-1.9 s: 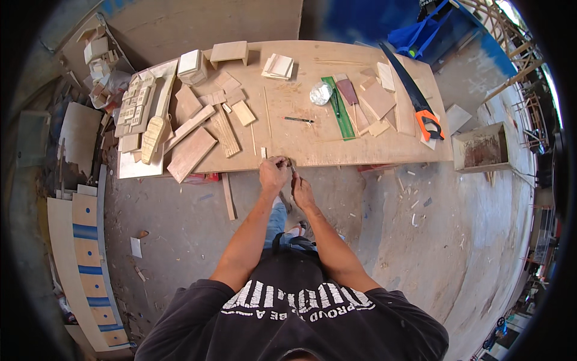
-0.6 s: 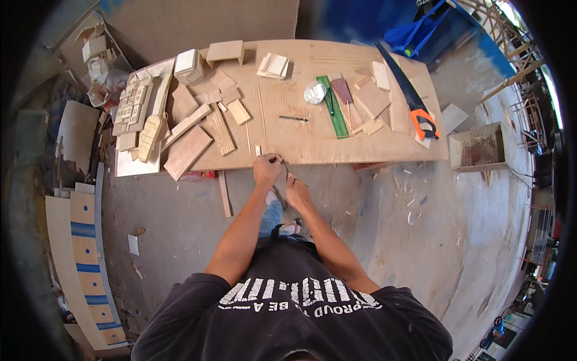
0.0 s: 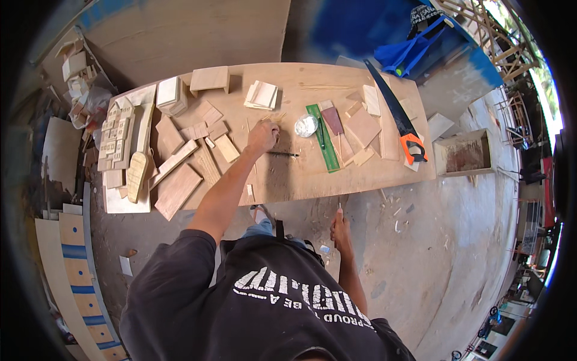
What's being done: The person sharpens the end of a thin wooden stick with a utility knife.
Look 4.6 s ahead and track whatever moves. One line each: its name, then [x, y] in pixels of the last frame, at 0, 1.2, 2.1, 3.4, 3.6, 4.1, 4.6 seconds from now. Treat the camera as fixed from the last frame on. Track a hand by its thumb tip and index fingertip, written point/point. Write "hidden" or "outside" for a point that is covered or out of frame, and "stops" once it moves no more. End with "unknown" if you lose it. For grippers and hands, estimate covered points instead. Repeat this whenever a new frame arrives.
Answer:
red utility knife: [340, 210] [306, 170] [287, 178] [298, 171] [298, 166] [280, 167] [275, 172]
left hand: [276, 130]/[276, 131] [259, 169]/[257, 167] [270, 189]/[269, 188] [271, 187]/[270, 182] stops
right hand: [340, 209]/[333, 223] [313, 175]/[311, 169] [292, 184]/[291, 177] [291, 178]/[293, 175] [293, 174]/[295, 172] [280, 174]/[284, 173] [277, 177]/[282, 177]

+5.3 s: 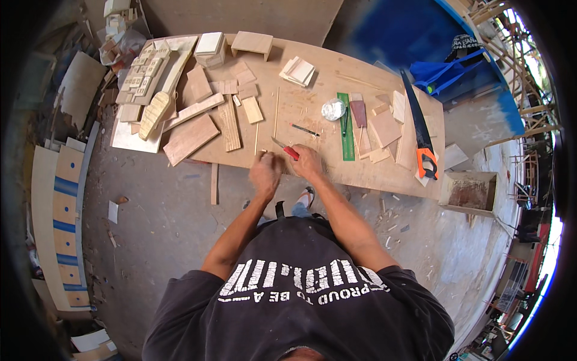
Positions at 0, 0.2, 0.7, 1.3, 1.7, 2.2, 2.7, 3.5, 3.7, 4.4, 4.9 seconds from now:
red utility knife: [288, 150] [289, 149] [288, 149] [288, 149] [287, 149] [288, 150] [285, 150] [289, 150] [310, 155] [293, 169] [293, 168]
thin wooden stick: hidden hidden hidden hidden hidden hidden hidden [301, 158] [299, 159] [312, 161] [312, 161]
left hand: [274, 157]/[273, 154] [269, 158]/[265, 157] [285, 159]/[282, 158] [284, 157]/[282, 155] [283, 159]/[284, 155] [284, 158]/[284, 153] [280, 155]/[278, 152] [285, 154]/[267, 158] [286, 156]/[270, 159] stops
right hand: [290, 155]/[293, 153] [292, 156]/[295, 153] [289, 153]/[293, 154] [288, 153]/[293, 154] [288, 153]/[293, 153] [290, 154]/[293, 153] [288, 154]/[292, 153] [290, 156]/[288, 153] [297, 157]/[297, 165] [293, 170]/[281, 184] [293, 169]/[286, 185]

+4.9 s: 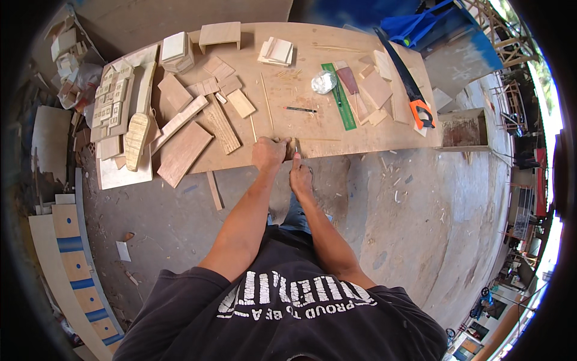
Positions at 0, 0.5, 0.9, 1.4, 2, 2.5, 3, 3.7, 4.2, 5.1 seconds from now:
red utility knife: [297, 152] [296, 151] [297, 150] [297, 154] [297, 158] [296, 159] [294, 169] [295, 169] [308, 155] [298, 167]
thin wooden stick: [314, 139] [312, 139] [313, 138] [313, 140] [317, 140] [315, 140] [314, 154] stops
left hand: [289, 141]/[273, 148] [287, 143]/[273, 150] [288, 143]/[272, 149] [282, 142]/[271, 151] [289, 148]/[291, 144] [287, 149]/[291, 145] [287, 160]/[291, 155] [286, 160]/[291, 155] [287, 155]/[290, 154] [288, 156]/[291, 153]
right hand: [297, 153]/[293, 170] [297, 150]/[292, 169] [297, 150]/[296, 166] [297, 154]/[294, 171] [296, 162]/[296, 164] [297, 160]/[298, 176] [295, 172]/[289, 185] [297, 167]/[296, 180] [306, 158]/[298, 176] [298, 169]/[293, 183]

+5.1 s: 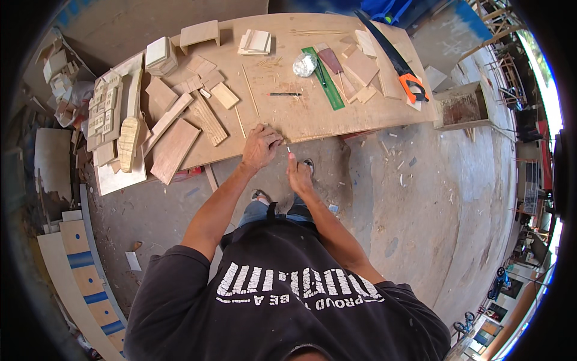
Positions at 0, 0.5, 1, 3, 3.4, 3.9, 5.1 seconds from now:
red utility knife: [290, 153] [290, 155] [290, 156] [288, 153] [289, 152] [300, 149] [314, 110]
left hand: [278, 142]/[281, 139] [277, 145]/[282, 141] [276, 149]/[282, 143] [275, 142]/[280, 138] [275, 148]/[280, 142] [278, 142]/[281, 139] [280, 120]/[281, 122]
right hand: [290, 155]/[287, 171] [289, 155]/[290, 169] [288, 158]/[290, 172] [284, 158]/[288, 166] [289, 153]/[290, 162] [300, 151]/[296, 171] [302, 119]/[306, 120]

